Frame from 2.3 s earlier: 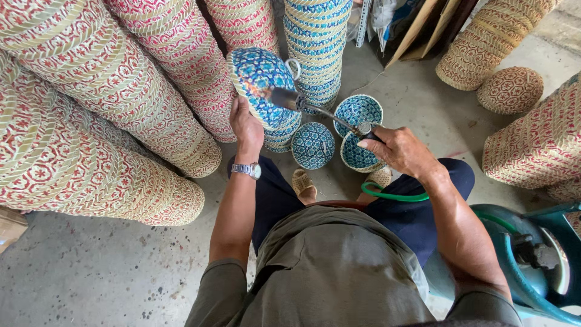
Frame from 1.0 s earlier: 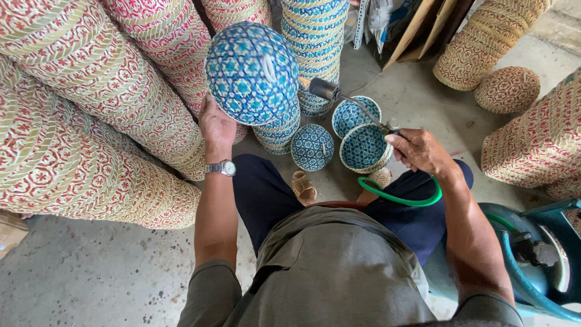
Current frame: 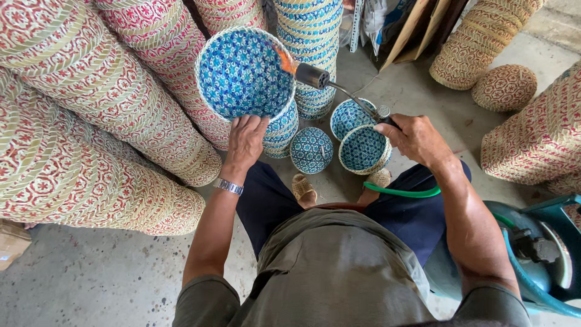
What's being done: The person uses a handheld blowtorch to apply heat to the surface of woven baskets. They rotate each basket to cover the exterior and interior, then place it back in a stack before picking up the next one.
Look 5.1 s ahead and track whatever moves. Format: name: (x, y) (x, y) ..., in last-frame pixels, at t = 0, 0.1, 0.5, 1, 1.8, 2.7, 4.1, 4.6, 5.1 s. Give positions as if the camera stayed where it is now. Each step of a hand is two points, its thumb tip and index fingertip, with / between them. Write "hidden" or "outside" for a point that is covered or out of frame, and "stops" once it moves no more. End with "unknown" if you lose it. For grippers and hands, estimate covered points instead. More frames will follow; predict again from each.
blue patterned woven dome basket: (245, 75) (250, 77) (264, 85) (294, 99) (329, 157) (268, 97) (259, 103) (281, 104) (292, 107)
handheld blowtorch with green hose: (361, 104) (363, 101) (366, 96) (372, 85) (362, 99) (320, 148) (346, 125) (344, 131) (345, 141)
left hand: (258, 128)/(267, 118) (263, 131)/(270, 121) (274, 139)/(278, 132) (308, 151)/(312, 142) (291, 136)/(283, 138) (262, 141)/(250, 131) (260, 145)/(250, 135) (271, 142)/(266, 132) (273, 139)/(270, 131)
right hand: (377, 128)/(391, 136) (378, 125)/(392, 133) (376, 117)/(388, 124) (360, 119)/(377, 124) (363, 132)/(378, 127) (339, 168)/(350, 166) (362, 147)/(373, 151) (355, 152)/(365, 151) (359, 159)/(369, 158)

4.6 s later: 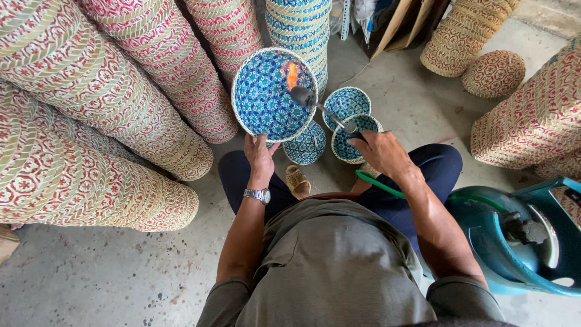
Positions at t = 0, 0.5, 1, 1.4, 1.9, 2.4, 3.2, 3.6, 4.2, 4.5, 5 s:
blue patterned woven dome basket: (274, 94) (286, 97) (282, 106) (299, 102) (301, 115) (308, 117) (297, 99) (262, 104) (251, 105) (257, 103) (249, 84)
handheld blowtorch with green hose: (338, 121) (339, 131) (351, 105) (323, 127) (372, 95) (362, 85) (334, 123) (376, 110) (347, 136) (338, 106) (461, 53)
left hand: (265, 133)/(259, 124) (267, 131)/(264, 123) (254, 128)/(254, 120) (269, 129)/(269, 120) (268, 139)/(273, 134) (317, 177)/(313, 151) (280, 152)/(286, 143) (255, 128)/(255, 120) (221, 123)/(224, 114) (227, 115)/(229, 106) (221, 96)/(223, 90)
right hand: (349, 141)/(359, 141) (353, 148)/(363, 148) (365, 131)/(375, 135) (341, 151)/(352, 152) (354, 129)/(376, 132) (349, 117)/(362, 125) (353, 143)/(365, 142) (386, 133)/(397, 150) (367, 149)/(377, 160) (360, 122)/(368, 132) (453, 82)/(445, 98)

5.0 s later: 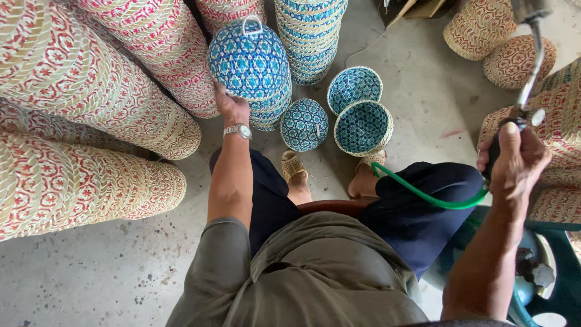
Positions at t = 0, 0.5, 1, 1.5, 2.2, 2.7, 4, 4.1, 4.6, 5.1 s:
blue patterned woven dome basket: (248, 62) (250, 69) (258, 65) (261, 63) (267, 87) stops
blue patterned woven dome basket: (304, 124) (304, 124) (304, 124) (304, 124) (297, 128) (316, 138) (298, 74) (278, 63) (245, 46) (251, 66)
handheld blowtorch with green hose: (527, 91) (523, 60) (478, 52) (468, 51) (438, 57) (435, 49) (428, 78) (430, 90) (388, 145) (402, 133)
left hand: (215, 81)/(217, 71) (221, 84)/(222, 83) (249, 58)/(241, 48) (259, 52)/(246, 39) (295, 115)/(271, 115) (308, 121)/(307, 120) (260, 96)/(266, 97) (234, 95)/(243, 90) (188, 89)/(202, 68) (185, 78)/(201, 72)
right hand: (507, 126)/(491, 139) (504, 95)/(489, 112) (471, 81)/(461, 95) (463, 77)/(453, 86) (432, 81)/(426, 87) (427, 79)/(421, 91) (432, 114)/(426, 135) (434, 127)/(428, 147) (414, 172)/(416, 187) (426, 162)/(422, 179)

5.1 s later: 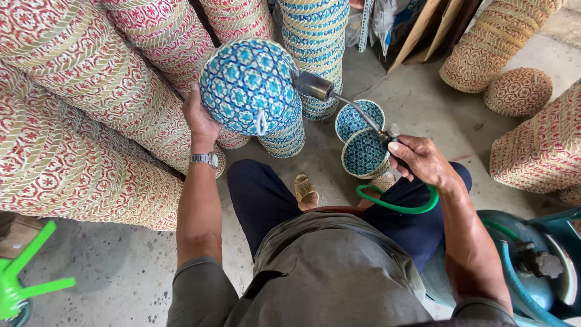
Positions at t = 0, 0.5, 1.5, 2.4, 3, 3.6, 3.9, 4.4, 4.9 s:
blue patterned woven dome basket: (250, 87) (256, 98) (267, 96) (249, 88) (244, 92) (254, 95) (270, 104) (257, 99) (236, 99)
handheld blowtorch with green hose: (367, 119) (371, 115) (345, 124) (351, 131) (351, 132) (353, 132) (352, 106) (339, 135) (349, 123)
left hand: (192, 87)/(206, 85) (213, 82)/(220, 96) (235, 100)/(244, 98) (211, 107)/(218, 96) (210, 112)/(219, 99) (222, 106)/(229, 95) (235, 108)/(245, 114) (227, 109)/(235, 99) (258, 131)/(257, 126)
right hand: (390, 141)/(392, 160) (387, 139)/(392, 156) (366, 142)/(378, 155) (377, 149)/(387, 165) (373, 146)/(382, 162) (370, 150)/(378, 165) (372, 124)/(381, 142) (365, 151)/(375, 164) (369, 136)/(381, 150)

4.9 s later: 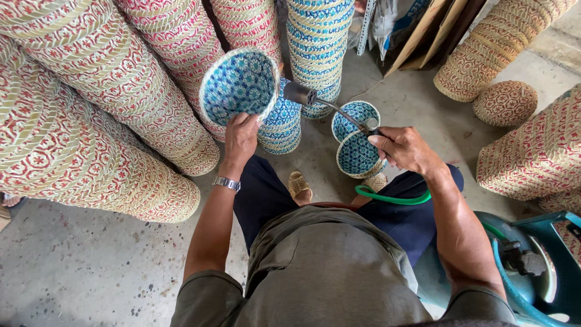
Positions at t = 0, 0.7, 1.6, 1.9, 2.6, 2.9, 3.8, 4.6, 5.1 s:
blue patterned woven dome basket: (240, 88) (278, 95) (337, 145) (339, 157) (266, 86) (252, 79) (262, 87) (290, 93) (284, 98)
handheld blowtorch with green hose: (352, 121) (353, 89) (382, 91) (368, 100) (322, 139) (319, 144) (350, 111) (337, 115) (356, 110)
left hand: (259, 123)/(258, 118) (279, 145)/(283, 143) (312, 143)/(298, 121) (301, 143)/(292, 149) (248, 122)/(247, 114) (238, 120)/(230, 111) (250, 127)/(239, 117) (266, 125)/(258, 115) (263, 127)/(257, 118)
right hand: (371, 135)/(381, 150) (365, 109)/(373, 124) (373, 130)/(386, 130) (369, 133)/(381, 132) (345, 161)/(354, 157) (340, 163)/(349, 159) (360, 139)/(369, 142) (344, 140)/(357, 142) (362, 135)/(375, 139)

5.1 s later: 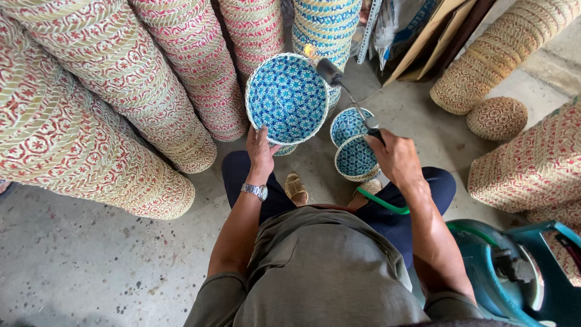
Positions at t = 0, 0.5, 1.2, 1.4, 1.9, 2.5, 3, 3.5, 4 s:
blue patterned woven dome basket: (288, 99) (291, 103) (285, 103) (295, 122) (329, 158) (287, 118) (254, 95) (242, 88) (236, 72)
handheld blowtorch with green hose: (360, 113) (343, 139) (363, 122) (355, 121) (371, 116) (382, 109) (372, 118) (355, 129) (343, 141)
left hand: (265, 126)/(259, 117) (264, 125)/(262, 117) (252, 119)/(253, 116) (257, 125)/(264, 126) (299, 140)/(284, 126) (274, 128)/(275, 126) (207, 101)/(218, 103) (192, 105)/(205, 93) (194, 105)/(205, 89)
right hand: (363, 137)/(376, 142) (352, 156)/(362, 157) (371, 151)/(381, 151) (366, 145)/(378, 148) (364, 144)/(380, 150) (387, 132)/(387, 149) (384, 140)/(389, 159) (374, 147)/(380, 165) (362, 158)/(370, 174)

